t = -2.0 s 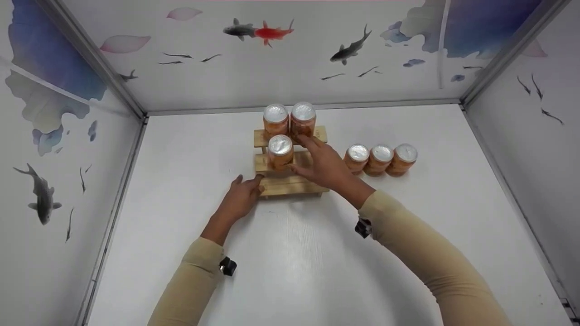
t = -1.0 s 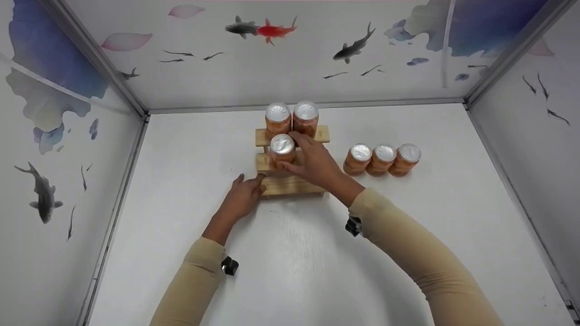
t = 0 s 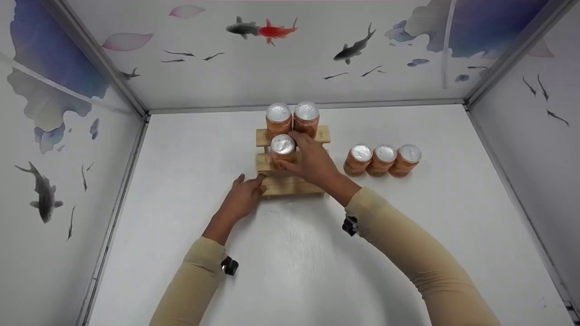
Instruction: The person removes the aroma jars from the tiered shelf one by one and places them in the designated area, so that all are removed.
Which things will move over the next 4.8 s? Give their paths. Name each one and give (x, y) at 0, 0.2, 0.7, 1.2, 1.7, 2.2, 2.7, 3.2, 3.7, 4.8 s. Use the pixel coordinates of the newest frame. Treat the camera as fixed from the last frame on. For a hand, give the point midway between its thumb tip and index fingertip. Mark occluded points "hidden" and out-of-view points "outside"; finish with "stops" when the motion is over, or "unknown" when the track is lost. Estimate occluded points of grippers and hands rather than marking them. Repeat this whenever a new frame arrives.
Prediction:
orange aroma jar with silver lid: (284, 150) (284, 150) (285, 150) (291, 149) (298, 149) (305, 149) (312, 150) (318, 153) (328, 155) (346, 162)
right hand: (287, 151) (287, 151) (288, 150) (293, 150) (298, 149) (308, 148) (314, 150) (320, 153) (330, 154) (350, 161)

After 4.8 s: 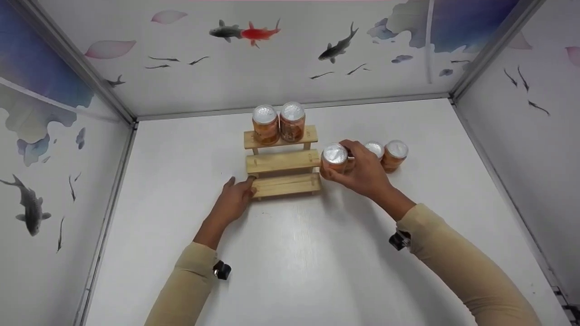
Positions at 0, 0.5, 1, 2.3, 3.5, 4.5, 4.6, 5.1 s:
orange aroma jar with silver lid: (333, 160) (341, 165) (345, 169) (351, 177) (351, 177) (344, 183) stops
right hand: (337, 159) (344, 162) (348, 168) (352, 176) (353, 172) (333, 151) (329, 149) (315, 135)

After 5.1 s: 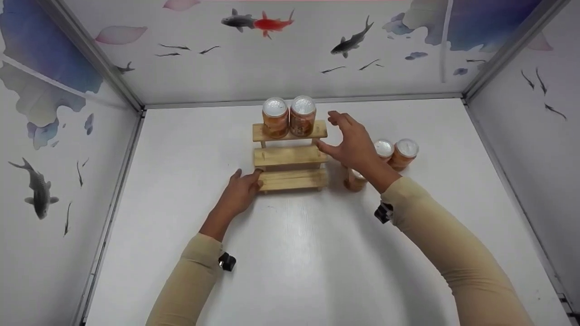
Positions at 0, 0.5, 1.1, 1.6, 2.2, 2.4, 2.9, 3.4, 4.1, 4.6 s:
orange aroma jar with silver lid: (303, 116) (303, 116) (303, 116) (302, 115) (302, 115) (303, 115) (308, 116) (315, 119) (326, 122) (333, 123)
right hand: (325, 130) (317, 122) (309, 115) (307, 113) (307, 113) (308, 113) (312, 113) (319, 116) (330, 119) (337, 120)

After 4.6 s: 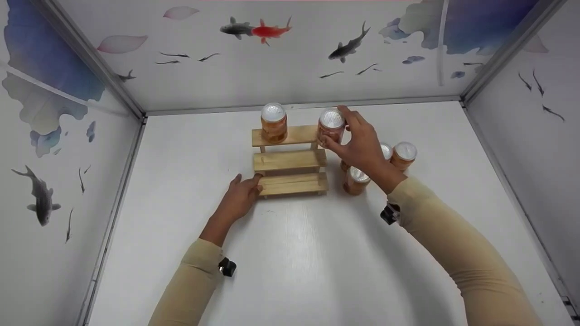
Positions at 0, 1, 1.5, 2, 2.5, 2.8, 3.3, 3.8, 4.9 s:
orange aroma jar with silver lid: (331, 128) (347, 133) (357, 139) (365, 141) (373, 146) (378, 149) (384, 154) (387, 156) (389, 163)
right hand: (335, 125) (352, 130) (361, 134) (370, 138) (376, 142) (381, 146) (388, 152) (391, 155) (392, 161)

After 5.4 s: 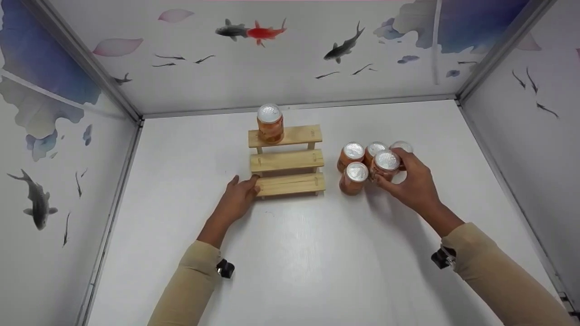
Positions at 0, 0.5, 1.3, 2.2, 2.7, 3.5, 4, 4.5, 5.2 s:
right hand: (387, 166) (386, 171) (381, 175) (380, 176) (384, 169) (373, 160) (360, 155) (341, 152) (320, 144)

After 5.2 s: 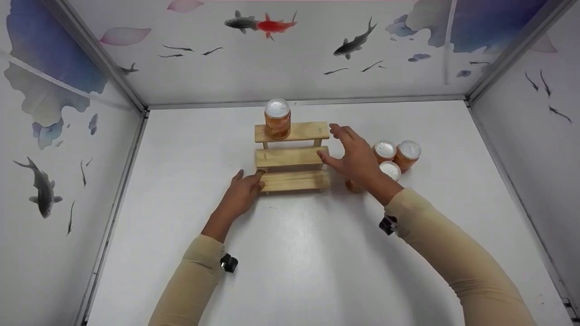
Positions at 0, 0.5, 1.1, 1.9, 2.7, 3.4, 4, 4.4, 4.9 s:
orange aroma jar with silver lid: (277, 118) (277, 118) (277, 118) (277, 118) (278, 117) (277, 117) (280, 118) (287, 116) (297, 118)
right hand: (327, 141) (318, 135) (304, 130) (290, 119) (282, 116) (279, 115) (281, 116) (289, 114) (299, 115)

